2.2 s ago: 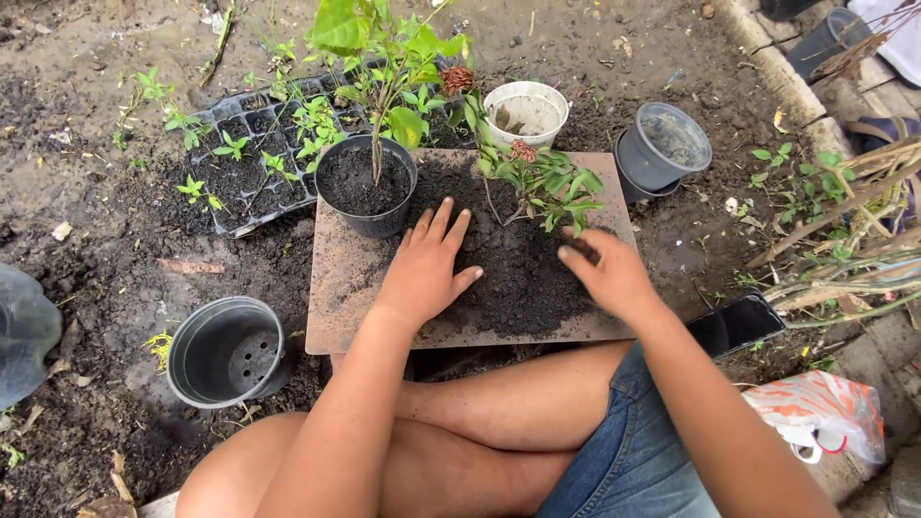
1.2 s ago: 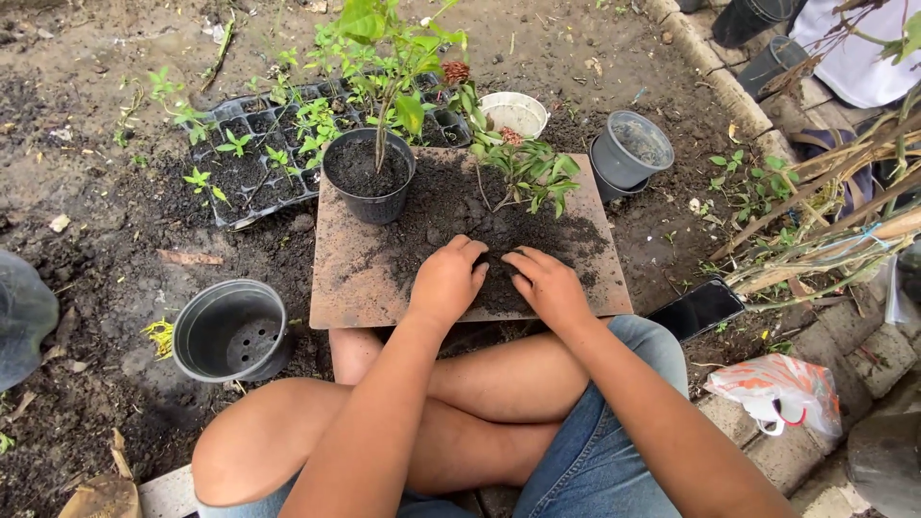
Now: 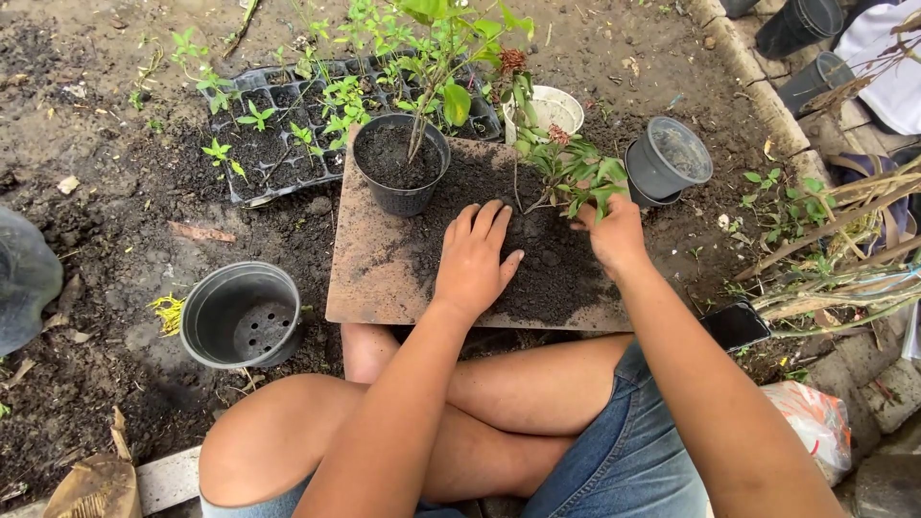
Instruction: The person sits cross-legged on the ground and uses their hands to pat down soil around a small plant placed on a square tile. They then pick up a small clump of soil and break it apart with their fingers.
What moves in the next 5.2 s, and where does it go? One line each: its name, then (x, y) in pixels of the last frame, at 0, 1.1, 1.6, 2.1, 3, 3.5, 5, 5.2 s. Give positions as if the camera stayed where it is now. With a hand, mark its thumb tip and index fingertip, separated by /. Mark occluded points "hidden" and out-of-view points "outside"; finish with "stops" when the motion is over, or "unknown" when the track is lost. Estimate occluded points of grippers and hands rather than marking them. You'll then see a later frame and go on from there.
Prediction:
left hand: (519, 253)/(506, 209) (509, 251)/(486, 201) (465, 247)/(460, 205) (459, 258)/(452, 219) (476, 241)/(449, 204) (499, 245)/(463, 206) (512, 247)/(497, 196) (509, 246)/(497, 197)
right hand: (579, 205)/(582, 189) (526, 228)/(543, 202) (547, 280)/(534, 265) (514, 299)/(510, 287) (539, 267)/(572, 213) (553, 252)/(545, 219) (575, 151)/(542, 165) (569, 151)/(545, 157)

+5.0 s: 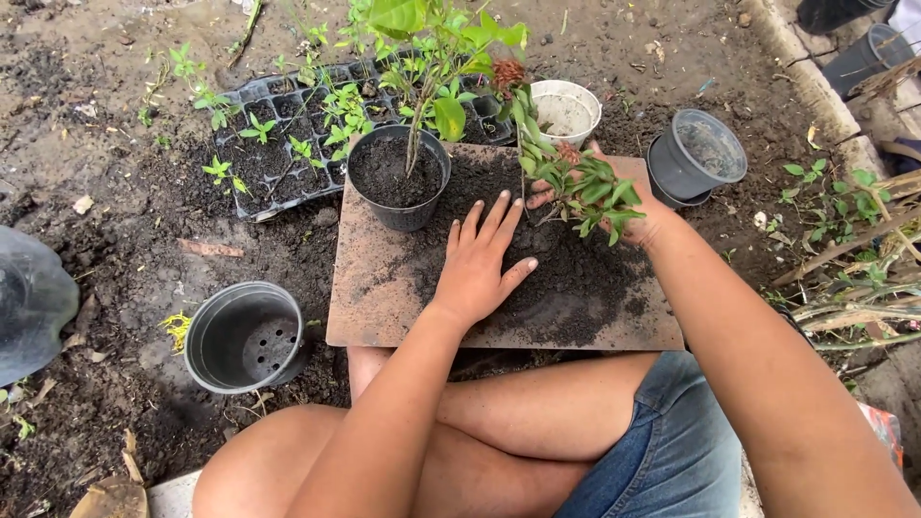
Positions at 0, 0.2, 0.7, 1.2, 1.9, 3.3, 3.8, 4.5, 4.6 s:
left hand: (533, 257)/(517, 201) (531, 256)/(518, 203) (531, 258)/(516, 206) (534, 256)/(521, 211) (539, 255)/(524, 210) (487, 258)/(485, 223) (493, 254)/(492, 234) (519, 267)/(520, 248) (521, 265)/(521, 248)
right hand: (604, 149)/(567, 164) (597, 150)/(570, 156) (546, 152)/(537, 152) (537, 185)/(531, 185) (546, 195)/(532, 193) (549, 257)/(550, 231) (532, 263)/(540, 242) (548, 259)/(552, 238) (547, 260)/(547, 241)

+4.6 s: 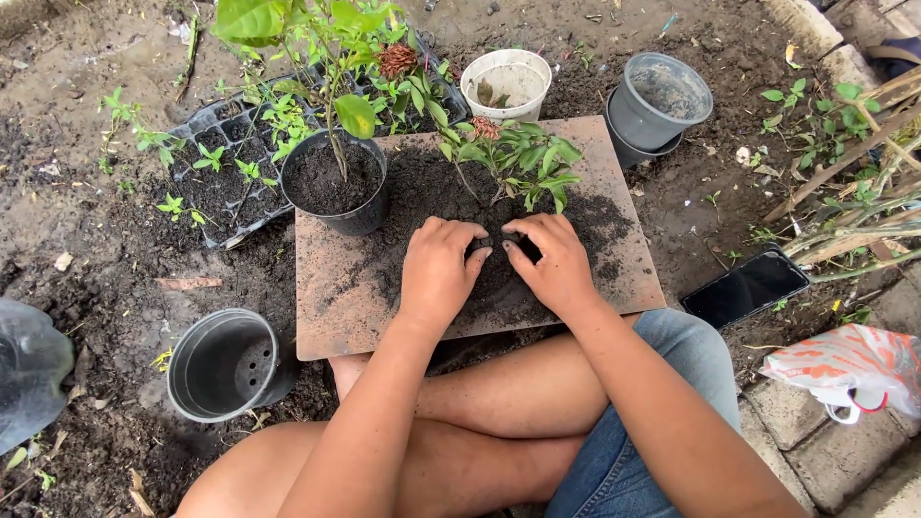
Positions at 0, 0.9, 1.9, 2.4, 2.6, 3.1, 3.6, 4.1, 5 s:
small dark soil clump: (511, 236) (496, 235) (498, 230) (504, 238) (508, 240) (515, 233) (514, 244) (509, 244) (490, 235)
left hand: (484, 252)/(480, 234) (498, 244)/(489, 231) (499, 235)/(491, 232) (497, 232)/(495, 231) (505, 236)/(494, 234) (507, 238)/(505, 235) (513, 250)/(500, 241) (517, 254)/(500, 239) (491, 241)/(481, 242)
right hand: (510, 242)/(506, 222) (504, 241)/(505, 226) (497, 245)/(497, 214) (499, 249)/(497, 214) (497, 246)/(498, 212) (506, 239)/(506, 205) (503, 245)/(495, 222) (501, 248)/(497, 217) (499, 245)/(488, 216)

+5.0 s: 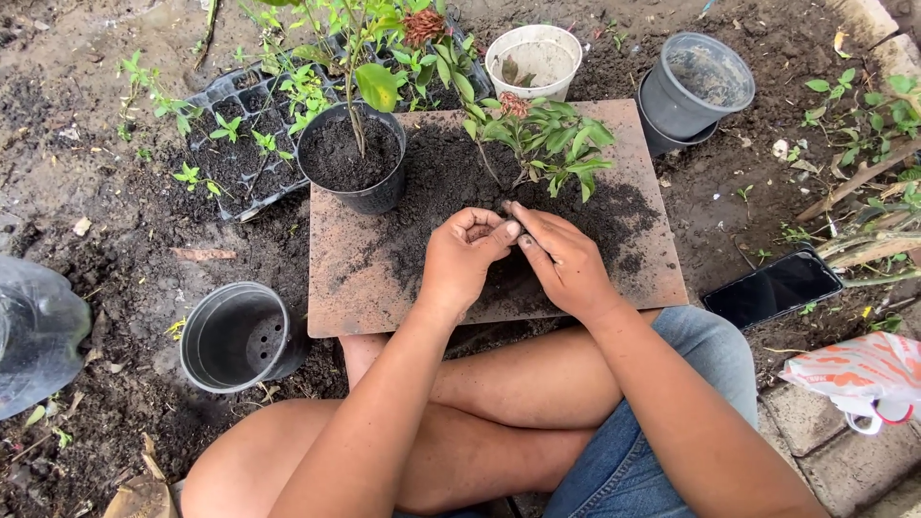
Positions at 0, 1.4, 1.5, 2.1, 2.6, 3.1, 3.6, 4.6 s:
small dark soil clump: (511, 222) (513, 235) (516, 236) (515, 231) (518, 237) (510, 241) (509, 233) (512, 241)
left hand: (512, 228)/(501, 229) (512, 236)/(496, 209) (514, 238)/(499, 209) (514, 232)/(500, 225) (512, 238)/(504, 230) (494, 238)/(496, 235) (504, 241)/(494, 229) (500, 236)/(500, 233)
right hand: (521, 233)/(511, 202) (508, 246)/(506, 217) (508, 250)/(509, 214) (509, 249)/(520, 201) (510, 251)/(512, 207) (506, 249)/(504, 213) (515, 245)/(513, 214) (507, 249)/(509, 219)

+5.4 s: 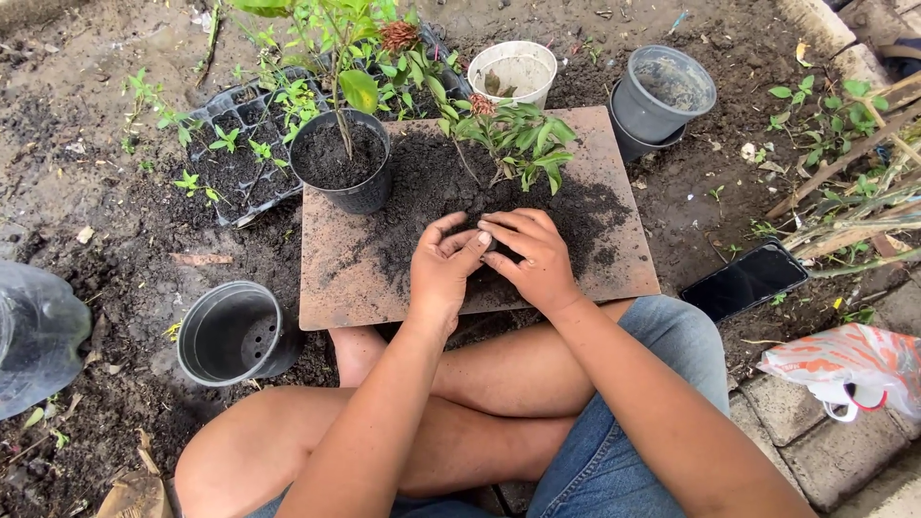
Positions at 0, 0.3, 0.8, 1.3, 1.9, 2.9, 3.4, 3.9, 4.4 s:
left hand: (484, 235)/(462, 219) (483, 238)/(470, 227) (477, 231)/(465, 226) (488, 239)/(477, 228) (482, 235)/(474, 226) (497, 237)/(486, 222) (488, 233)/(481, 225) (481, 229)/(477, 221) (480, 235)/(469, 220)
right hand: (479, 249)/(482, 219) (482, 248)/(483, 221) (480, 249)/(489, 218) (484, 248)/(487, 220) (486, 242)/(485, 212) (494, 236)/(492, 207) (487, 243)/(493, 215) (492, 242)/(493, 217) (495, 237)/(499, 216)

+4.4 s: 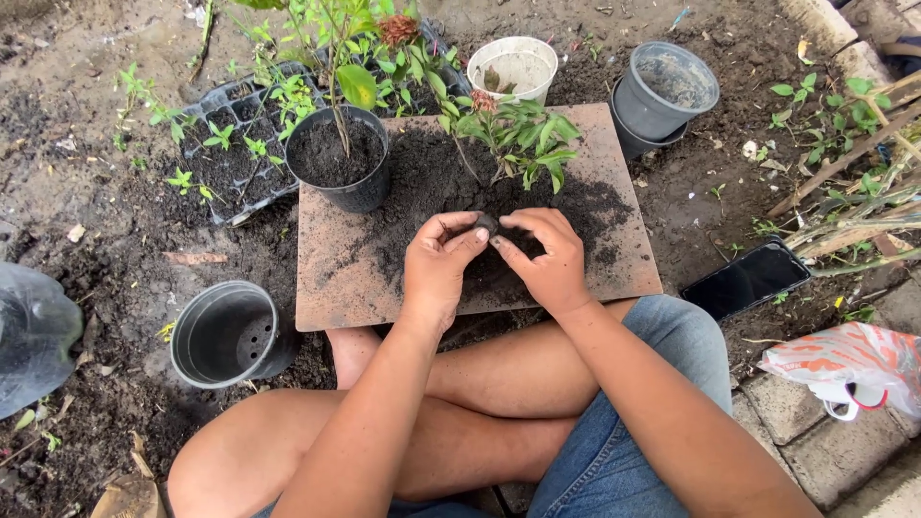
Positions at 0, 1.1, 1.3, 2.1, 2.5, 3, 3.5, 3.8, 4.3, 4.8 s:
small dark soil clump: (486, 224) (496, 218) (498, 218) (505, 221) (496, 226) (498, 222) (495, 224) stops
left hand: (485, 234)/(473, 218) (487, 224)/(486, 214) (486, 224)/(488, 215) (497, 226)/(498, 214) (486, 228)/(487, 223) (485, 225)/(485, 216) (485, 229)/(481, 223) (479, 224)/(481, 212) (482, 229)/(484, 220) (479, 228)/(484, 220)

